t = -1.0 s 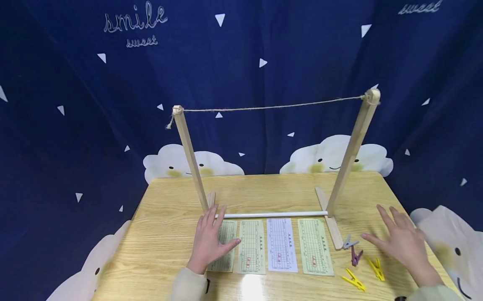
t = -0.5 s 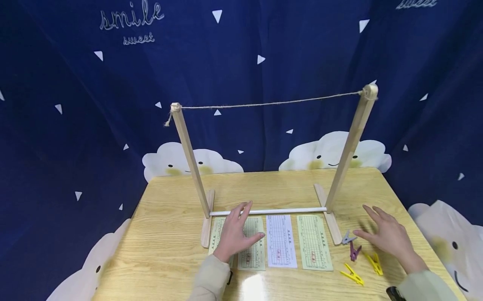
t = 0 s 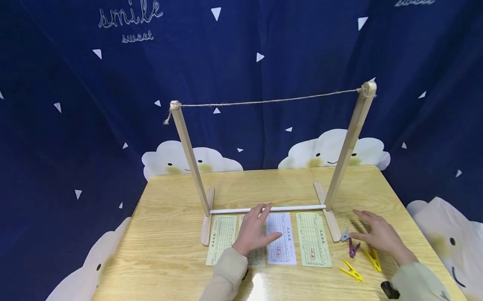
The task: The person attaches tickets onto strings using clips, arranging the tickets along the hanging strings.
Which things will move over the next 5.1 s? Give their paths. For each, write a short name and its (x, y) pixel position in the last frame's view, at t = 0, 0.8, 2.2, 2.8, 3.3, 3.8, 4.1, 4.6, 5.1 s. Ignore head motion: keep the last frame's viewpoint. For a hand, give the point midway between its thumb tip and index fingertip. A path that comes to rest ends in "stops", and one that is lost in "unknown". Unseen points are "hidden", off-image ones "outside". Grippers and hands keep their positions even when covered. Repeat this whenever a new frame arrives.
gray-blue clothespin: (346, 236) (346, 236) (348, 235) (350, 235) (353, 236) (355, 236) (357, 234) (360, 228) (360, 223)
left hand: (279, 218) (298, 220) (304, 224) (304, 227) (303, 224) (305, 223) (306, 223) stops
right hand: (353, 223) (348, 233) (351, 232) (353, 235) (357, 237) (360, 236) (363, 234) (364, 228) (365, 223)

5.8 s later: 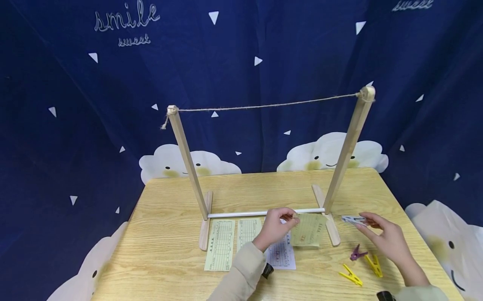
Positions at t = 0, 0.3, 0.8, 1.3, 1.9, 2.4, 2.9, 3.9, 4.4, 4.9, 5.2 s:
pale green paper ticket: (308, 230) (304, 226) (297, 221) (290, 215) (278, 214) (262, 209) (248, 201) (227, 190) (222, 182) (218, 171) (214, 165)
gray-blue clothespin: (353, 220) (348, 217) (341, 211) (336, 205) (329, 200) (318, 191) (305, 181) (285, 160) (279, 151) (272, 138) (267, 130)
left hand: (300, 219) (295, 216) (288, 211) (280, 206) (269, 203) (251, 198) (236, 192) (215, 181) (208, 172) (203, 160) (197, 153)
right hand: (359, 219) (354, 216) (346, 212) (343, 206) (337, 202) (328, 192) (313, 180) (294, 160) (288, 149) (280, 136) (276, 127)

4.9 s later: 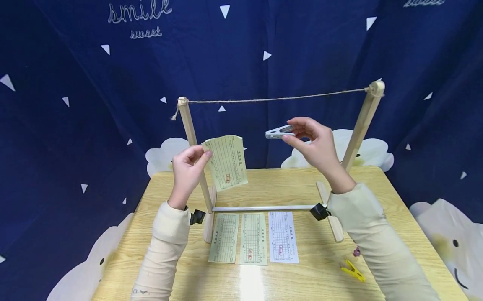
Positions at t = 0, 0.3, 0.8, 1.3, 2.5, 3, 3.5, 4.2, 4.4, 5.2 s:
pale green paper ticket: (226, 163) (222, 157) (213, 148) (209, 143) (208, 140) (209, 140) (207, 141) (208, 141) (209, 141) (206, 138)
gray-blue clothespin: (280, 132) (276, 124) (265, 108) (246, 89) (207, 86) (206, 93) (203, 102) stops
left hand: (212, 153) (206, 145) (196, 133) (193, 127) (192, 123) (192, 122) (192, 123) (193, 123) (193, 124) (191, 139)
right hand: (288, 131) (285, 121) (275, 106) (254, 85) (211, 80) (207, 88) (202, 96) (202, 92) (207, 90) (232, 102)

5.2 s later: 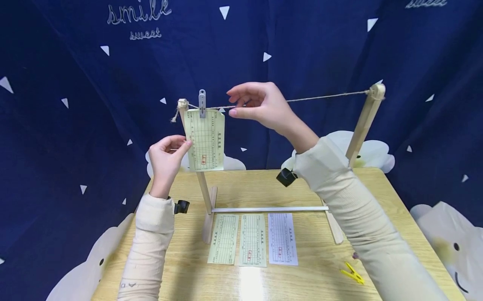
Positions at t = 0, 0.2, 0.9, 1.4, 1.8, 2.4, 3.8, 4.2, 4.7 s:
left hand: (190, 141) (188, 142) (193, 157) (203, 164) (213, 171) (227, 180) (250, 198) (254, 202) (259, 205)
right hand: (232, 104) (236, 108) (256, 126) (273, 139) (283, 148) (294, 159) (319, 183) (325, 189) (333, 196)

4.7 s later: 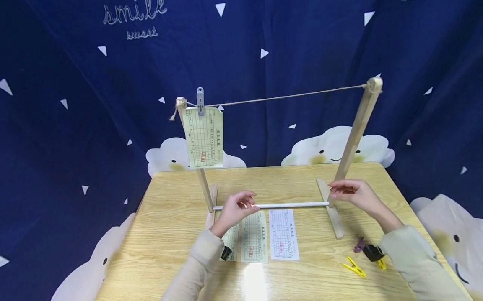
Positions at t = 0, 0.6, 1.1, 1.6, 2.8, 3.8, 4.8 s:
left hand: (259, 202) (264, 206) (266, 208) (270, 213) (276, 223) stops
right hand: (332, 191) (339, 200) (347, 207) (354, 217) (363, 232) (363, 241) (363, 237)

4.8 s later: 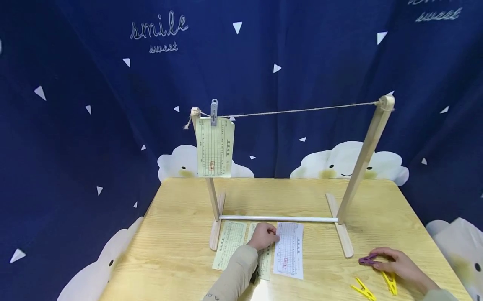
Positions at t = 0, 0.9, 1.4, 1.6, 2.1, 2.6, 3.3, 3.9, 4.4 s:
white paper ticket: (289, 250) (290, 245) (294, 241) (293, 238) (292, 231) (291, 228) (290, 221) (287, 215) (281, 210)
purple clothespin: (369, 261) (371, 256) (374, 254) (375, 252) (370, 244) (366, 237) (365, 228) (353, 218) (348, 206)
left hand: (279, 237) (280, 234) (284, 232) (283, 230) (282, 223) (282, 219) (279, 212) (274, 206) (268, 201)
right hand: (373, 257) (374, 254) (379, 250) (379, 249) (373, 241) (372, 233) (374, 225) (359, 214) (355, 203)

